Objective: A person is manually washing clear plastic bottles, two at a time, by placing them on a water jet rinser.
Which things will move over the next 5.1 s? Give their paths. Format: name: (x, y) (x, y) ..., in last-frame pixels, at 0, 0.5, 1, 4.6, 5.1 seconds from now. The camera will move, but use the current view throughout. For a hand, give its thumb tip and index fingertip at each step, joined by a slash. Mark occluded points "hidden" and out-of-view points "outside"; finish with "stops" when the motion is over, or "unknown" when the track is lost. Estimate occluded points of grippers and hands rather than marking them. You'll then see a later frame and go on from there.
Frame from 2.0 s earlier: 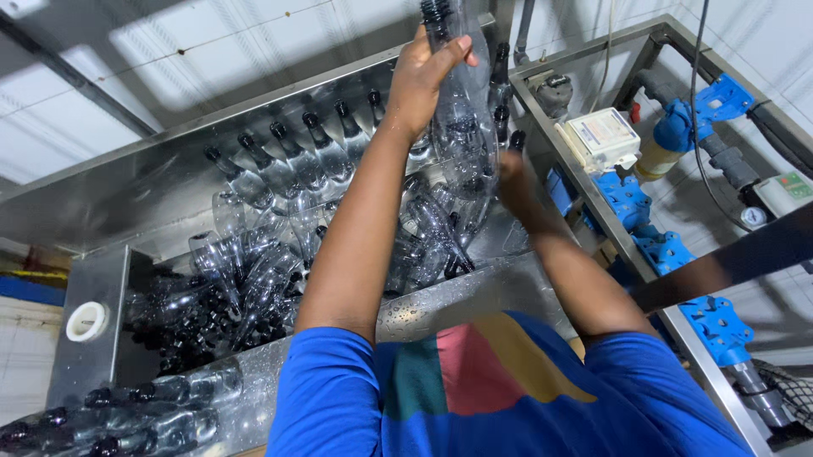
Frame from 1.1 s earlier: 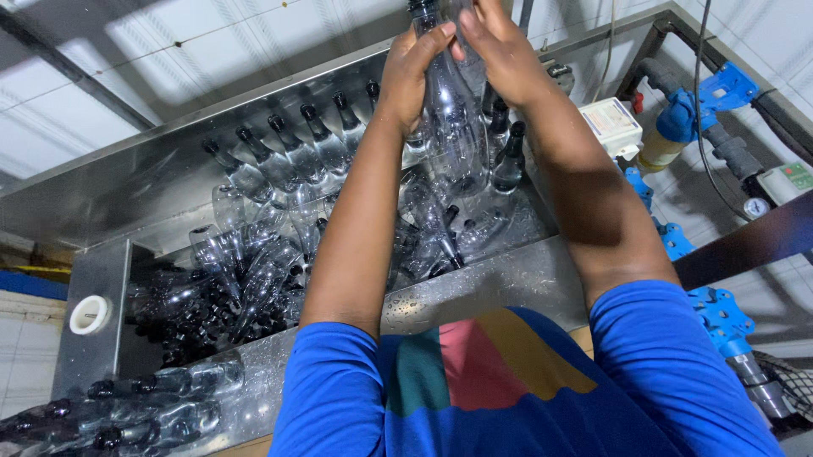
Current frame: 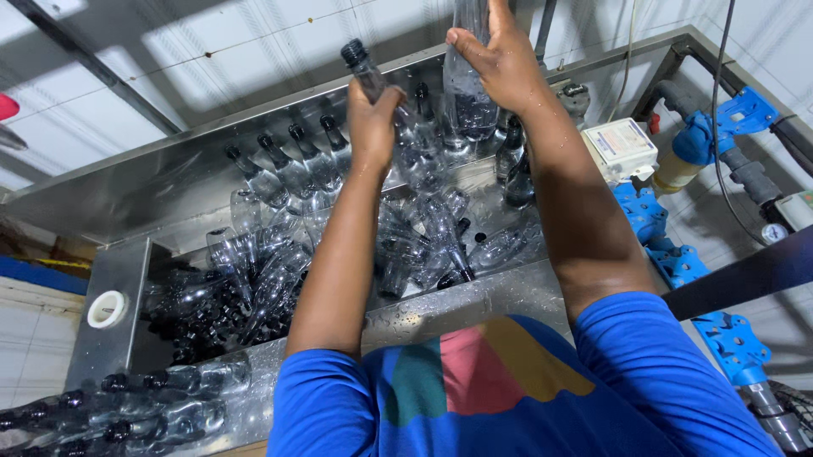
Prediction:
clear plastic bottle with black top: (471, 74) (468, 67) (517, 62) (535, 199) (535, 199)
clear plastic bottle with black top: (399, 124) (404, 98) (452, 61) hidden (487, 87)
clear plastic bottle with black top: (500, 249) (500, 249) (500, 249) (502, 271) (502, 271)
left hand: (403, 73)/(386, 73) (432, 66)/(389, 24) (483, 43)/outside unknown
right hand: (438, 25)/outside (441, 21)/outside (489, 55)/(513, 29) (494, 290)/(497, 257) (494, 284)/(505, 257)

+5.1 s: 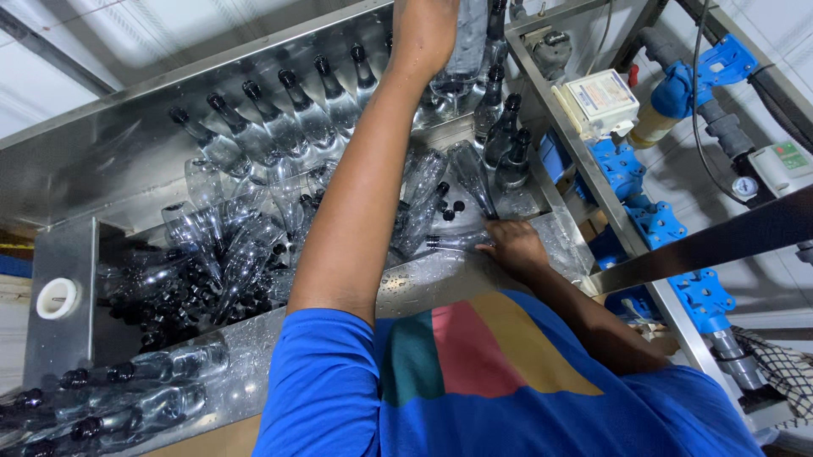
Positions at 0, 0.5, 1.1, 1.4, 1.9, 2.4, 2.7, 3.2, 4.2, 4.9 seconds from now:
clear plastic bottle with black top: (464, 38) (453, 14) outside outside (431, 12) (413, 13) (423, 42) hidden hidden (462, 134)
clear plastic bottle with black top: (480, 239) (474, 194) (521, 36) (517, 29) (515, 14) (499, 12) (478, 8) (451, 5) (446, 12) (451, 19)
clear plastic bottle with black top: (471, 176) (471, 176) (471, 176) (471, 176) (471, 176) (471, 176) (471, 176) (471, 176) (471, 176) (411, 183)
left hand: outside/(441, 6) outside outside outside outside outside (451, 16)/outside (442, 71)/(450, 69) (488, 162)/(490, 165) (424, 199)/(415, 173)
right hand: (472, 252)/(483, 224) (476, 229)/(486, 191) (544, 25)/outside (529, 39)/outside (498, 79)/outside (482, 76)/outside (445, 65)/outside (437, 75)/outside (423, 89)/(452, 27) (405, 12)/outside

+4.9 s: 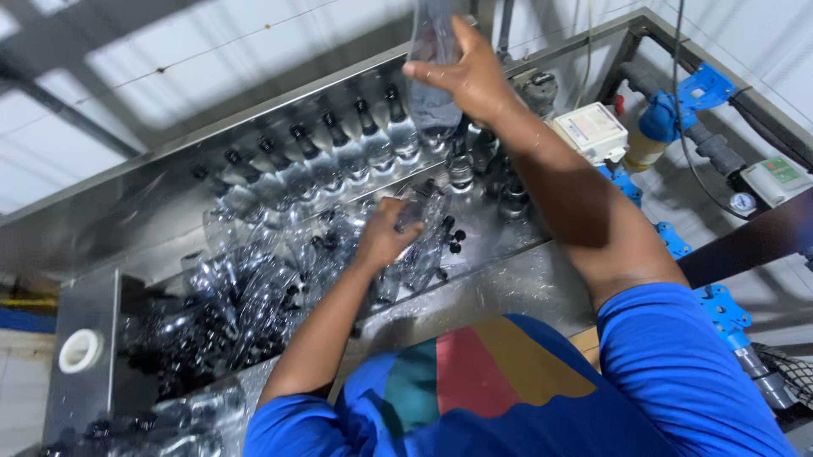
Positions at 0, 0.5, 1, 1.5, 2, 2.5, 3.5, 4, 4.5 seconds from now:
clear plastic bottle with black top: (436, 70) (437, 82) (438, 86) (437, 80) (434, 79) (436, 63) (476, 52) (467, 59) (515, 205)
clear plastic bottle with black top: (413, 213) (369, 226) (366, 218) (366, 201) (372, 204) (373, 154) (405, 60) (396, 61) (448, 79)
left hand: (426, 227)/(416, 204) (367, 203)/(361, 187) (385, 215)/(352, 198) (394, 210)/(372, 190) (397, 210)/(372, 182) (404, 177)/(363, 136) (439, 91)/(393, 40) (430, 87)/(383, 35) (481, 49)/outside
right hand: (396, 67)/(430, 12) (401, 50)/(430, 13) (406, 58)/(435, 15) (407, 60)/(437, 17) (403, 65)/(427, 38) (412, 114)/(429, 18) (464, 120)/(492, 32) (454, 122)/(478, 36) (489, 232)/(523, 184)

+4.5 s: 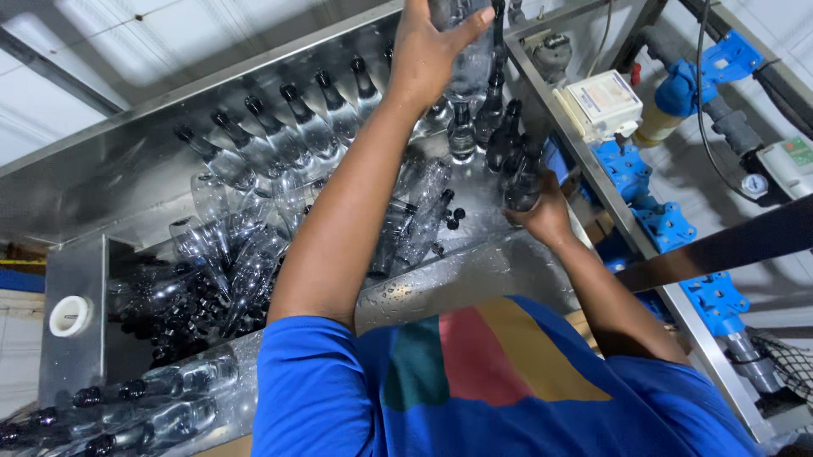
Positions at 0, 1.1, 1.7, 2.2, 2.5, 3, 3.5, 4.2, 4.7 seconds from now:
clear plastic bottle with black top: (523, 182) (534, 199) stops
clear plastic bottle with black top: (462, 38) hidden (450, 37) (455, 30) (454, 16) (453, 21) (453, 14) (453, 15) (444, 13)
clear plastic bottle with black top: hidden hidden hidden (467, 195) (470, 203) (533, 47) (520, 25) (520, 17) outside
right hand: (494, 210)/(534, 160) (433, 235)/(434, 227) (429, 216)/(437, 232) (446, 207)/(472, 199) (455, 204)/(472, 192) (500, 120)/(551, 37) (501, 79)/(543, 0) (486, 85)/outside (497, 67)/outside

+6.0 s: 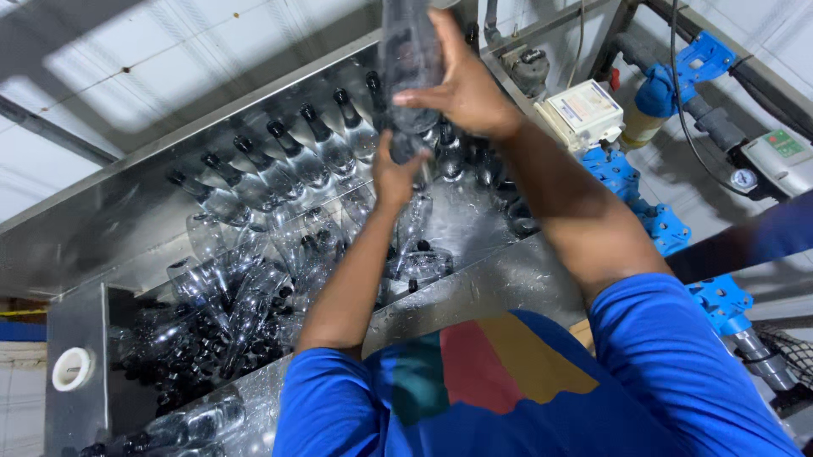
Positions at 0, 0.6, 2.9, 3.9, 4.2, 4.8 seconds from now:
clear plastic bottle with black top: (408, 142) (460, 163) (455, 187) stops
clear plastic bottle with black top: (412, 63) (420, 60) (422, 98) (424, 80) (421, 72) (410, 58)
clear plastic bottle with black top: hidden hidden (316, 334) (315, 334) (307, 303) (339, 134)
left hand: (438, 145)/(393, 124) (487, 174)/(460, 152) (353, 345)/(309, 334) (354, 348)/(312, 329) (333, 320)/(278, 294) (377, 173)/(321, 125)
right hand: (389, 102)/(413, 5) (410, 113)/(433, 33) (397, 87)/(405, 85) (395, 100)/(424, 10) (392, 103)/(432, 8) (398, 120)/(416, 20)

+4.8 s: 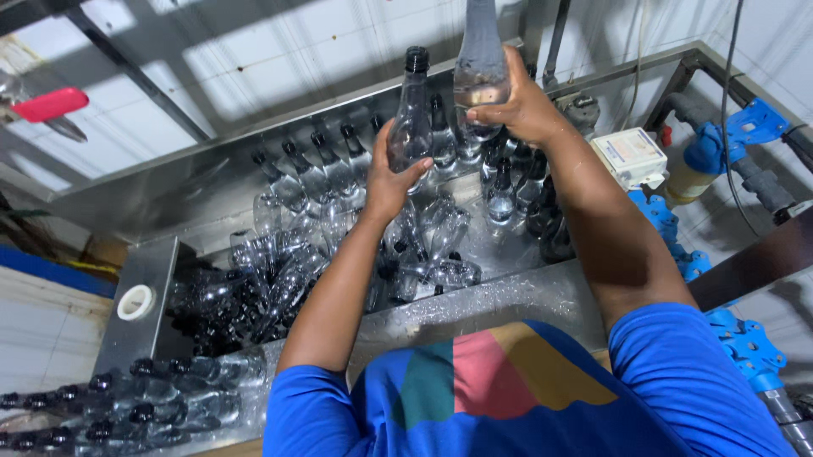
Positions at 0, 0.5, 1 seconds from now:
clear plastic bottle with black top: (480, 70) (506, 85) (502, 204)
clear plastic bottle with black top: (410, 124) (445, 76) (487, 88)
left hand: (435, 160)/(397, 116) (468, 111)/(427, 60) (521, 81)/(473, 27)
right hand: (461, 118)/(490, 42) (481, 138)/(524, 74) (475, 231)/(518, 191)

